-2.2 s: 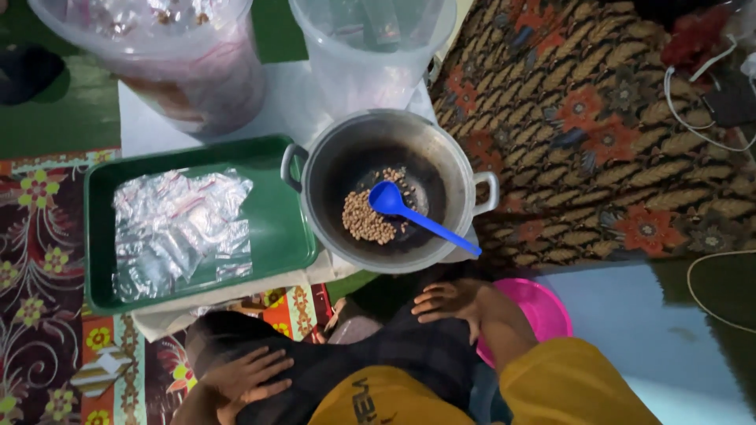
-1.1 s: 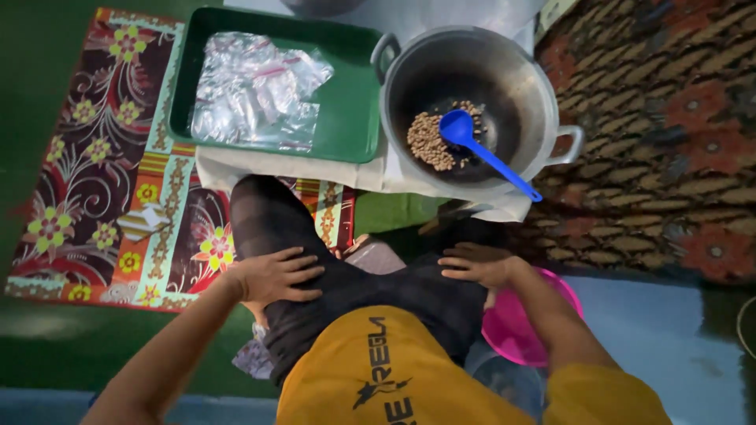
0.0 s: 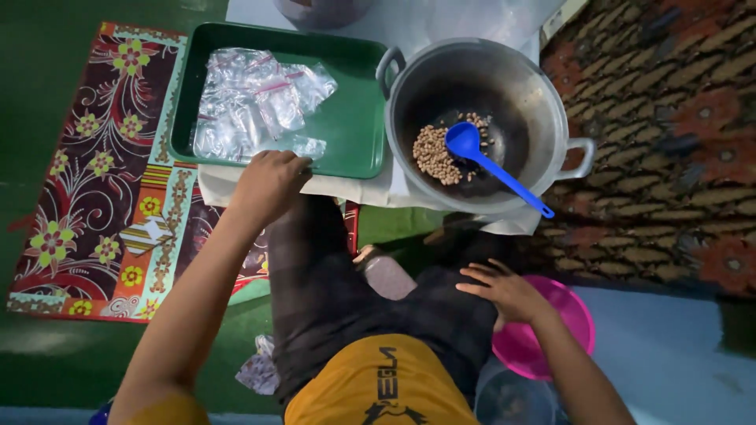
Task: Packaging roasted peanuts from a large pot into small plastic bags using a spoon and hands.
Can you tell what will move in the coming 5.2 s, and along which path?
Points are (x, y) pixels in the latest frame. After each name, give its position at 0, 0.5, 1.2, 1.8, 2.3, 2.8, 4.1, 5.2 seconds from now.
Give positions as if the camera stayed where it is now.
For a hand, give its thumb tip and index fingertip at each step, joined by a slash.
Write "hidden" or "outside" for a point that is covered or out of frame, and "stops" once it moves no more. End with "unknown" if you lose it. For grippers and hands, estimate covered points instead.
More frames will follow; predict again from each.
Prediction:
blue plastic spoon: (488, 164) (488, 164) (488, 164) (488, 164) (488, 164) (488, 164) (479, 113) (523, 149)
small clear zip bag: (302, 149) (365, 227) (422, 264) (412, 249) (395, 254) (397, 269) (382, 266) (446, 128)
left hand: (307, 176)/(307, 163) (357, 247)/(368, 240) (401, 261)/(405, 255) (402, 269)/(409, 261) (402, 273)/(400, 263) (389, 279)/(394, 274) (376, 267)/(380, 260) (442, 131)/(444, 126)
right hand: (491, 326)/(459, 285) (401, 290)/(430, 230) (434, 263)/(449, 256) (404, 273)/(413, 270) (409, 270)/(411, 266) (416, 279)/(416, 276) (498, 121)/(495, 110) (565, 189)/(560, 173)

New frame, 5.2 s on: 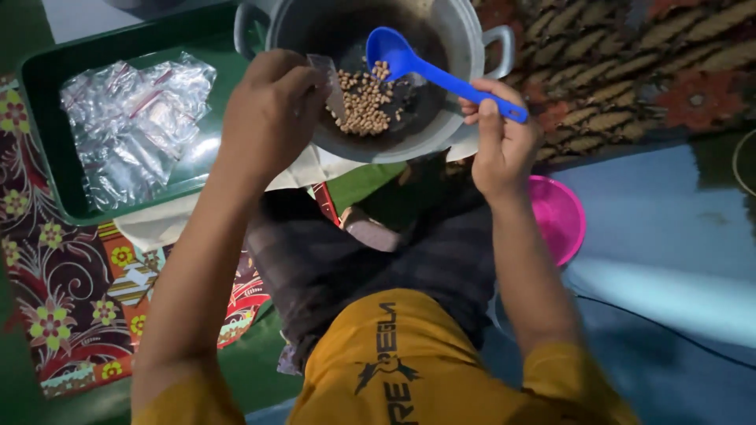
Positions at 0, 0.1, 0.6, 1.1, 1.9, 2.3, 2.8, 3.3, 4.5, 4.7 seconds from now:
blue plastic spoon: (428, 71) (426, 68) (424, 66) (400, 75) (406, 72) (407, 75) (403, 108) (367, 92) stops
small clear zip bag: (327, 83) (335, 88) (344, 105) (337, 103) (343, 101) (341, 102) (344, 113) (391, 236) (293, 270) (302, 276)
left hand: (322, 91)/(320, 84) (328, 91)/(324, 90) (330, 100)/(331, 94) (338, 97)/(318, 76) (340, 95)/(321, 76) (343, 97)/(325, 77) (333, 104)/(325, 100) (384, 249)/(388, 234) (294, 280)/(295, 276) (298, 281)/(298, 278)
right hand: (485, 105)/(476, 85) (486, 105)/(479, 85) (485, 104)/(477, 83) (459, 128)/(455, 104) (465, 122)/(460, 100) (470, 124)/(464, 101) (429, 135)/(433, 113) (398, 242)/(394, 227) (291, 271)/(295, 278) (292, 277)/(293, 277)

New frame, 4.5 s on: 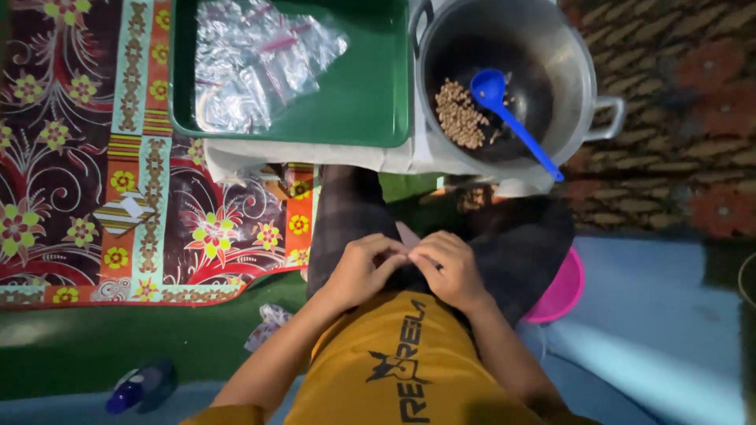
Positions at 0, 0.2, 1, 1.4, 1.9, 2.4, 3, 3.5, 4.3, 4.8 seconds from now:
small clear zip bag: (409, 250) (414, 258) (472, 278) (474, 274) (435, 253) (426, 253) (417, 254) (412, 257) (409, 254) (389, 247)
left hand: (404, 259)/(405, 256) (403, 262)/(403, 259) (481, 177)/(452, 185) (430, 207)/(397, 200) (402, 246)/(394, 223) (477, 276)/(480, 260) (505, 300)/(521, 284) (522, 287)/(567, 273) (328, 256)/(322, 258) (396, 256)/(387, 240)
right hand: (412, 251)/(413, 258) (410, 256)/(411, 257) (483, 280)/(486, 283) (486, 271)/(488, 271) (451, 253)/(454, 254) (452, 268)/(451, 253) (431, 256)/(433, 249) (423, 261)/(429, 253) (411, 254)/(414, 254) (391, 246)/(392, 245)

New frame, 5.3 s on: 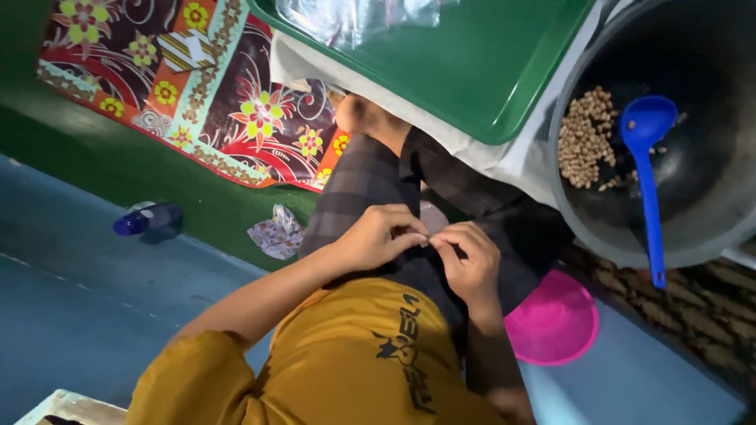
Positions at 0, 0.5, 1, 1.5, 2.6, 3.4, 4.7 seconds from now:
small clear zip bag: (428, 238) (444, 138) outside hidden hidden hidden hidden
small clear zip bag: hidden hidden hidden outside (492, 226) (503, 227) (467, 245)
left hand: (423, 238)/(421, 237) (449, 139)/(459, 138) outside outside (493, 229)/(490, 236) (484, 222)/(491, 211) (461, 240)/(464, 235)
right hand: (431, 233)/(433, 239) (451, 210)/(451, 204) (445, 215)/(446, 208) (445, 230)/(444, 223) (487, 230)/(499, 207) (497, 234)/(506, 230) (470, 241)/(475, 241)

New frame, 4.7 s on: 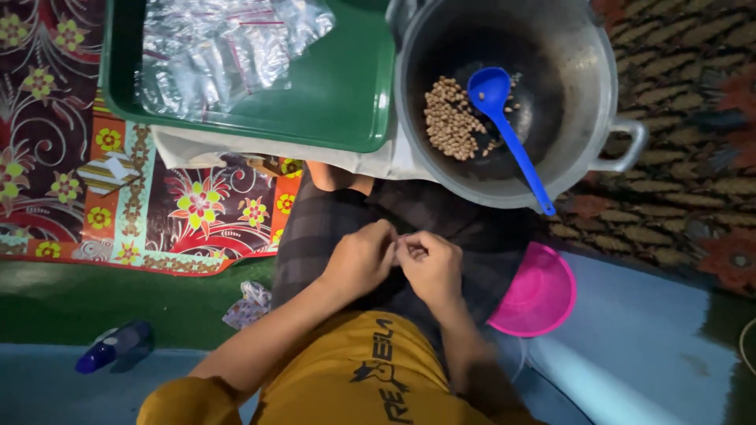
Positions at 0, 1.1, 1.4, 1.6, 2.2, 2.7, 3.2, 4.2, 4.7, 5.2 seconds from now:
blue plastic spoon: (506, 130) (506, 130) (506, 130) (506, 130) (503, 111) (504, 82) (504, 56) (507, 128) (544, 123) (546, 130)
small clear zip bag: (398, 248) (403, 255) (399, 266) (401, 264) (396, 272) (388, 266) (377, 256) (434, 128) (442, 130) (448, 115)
left hand: (392, 245)/(393, 240) (394, 276)/(384, 266) (389, 262)/(385, 267) (398, 262)/(390, 262) (388, 274)/(388, 266) (383, 270)/(382, 267) (374, 256)/(371, 255) (411, 142)/(414, 132) (434, 121)/(428, 125) (443, 111)/(444, 81)
right hand: (400, 243)/(402, 241) (421, 262)/(419, 264) (508, 248)/(509, 254) (531, 234)/(556, 235) (550, 159)/(566, 161) (555, 105)/(545, 109) (541, 60)/(530, 63) (572, 205)/(568, 182) (605, 221)/(606, 198) (600, 228)/(603, 205)

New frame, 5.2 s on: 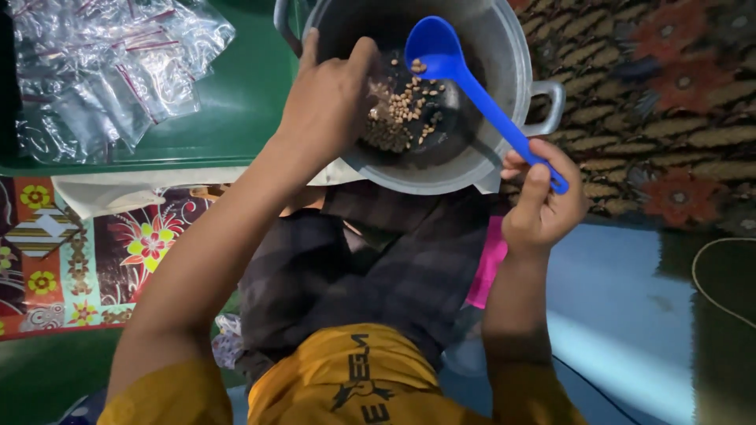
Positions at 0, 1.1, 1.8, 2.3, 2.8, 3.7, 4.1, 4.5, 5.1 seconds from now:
blue plastic spoon: (472, 90) (425, 125) (469, 102) (529, 102) (539, 209) (409, 223) (411, 235) (419, 235) (453, 263)
small clear zip bag: (377, 94) (362, 72) (364, 80) (368, 69) (364, 44) hidden hidden hidden hidden
left hand: (372, 93)/(364, 61) (349, 71)/(353, 22) (352, 80)/(353, 18) (354, 59)/(355, 36) (319, 61)/(308, 49) (243, 21)/outside (224, 87)/(226, 79) (196, 106)/(176, 84) (196, 105)/(191, 104)
right hand: (539, 167)/(537, 145) (457, 180)/(455, 162) (530, 207)/(533, 176) (581, 249)/(590, 210) (635, 242)/(616, 231) (478, 223)/(463, 217) (484, 226)/(465, 222) (484, 229)/(467, 223) (500, 221)/(489, 229)

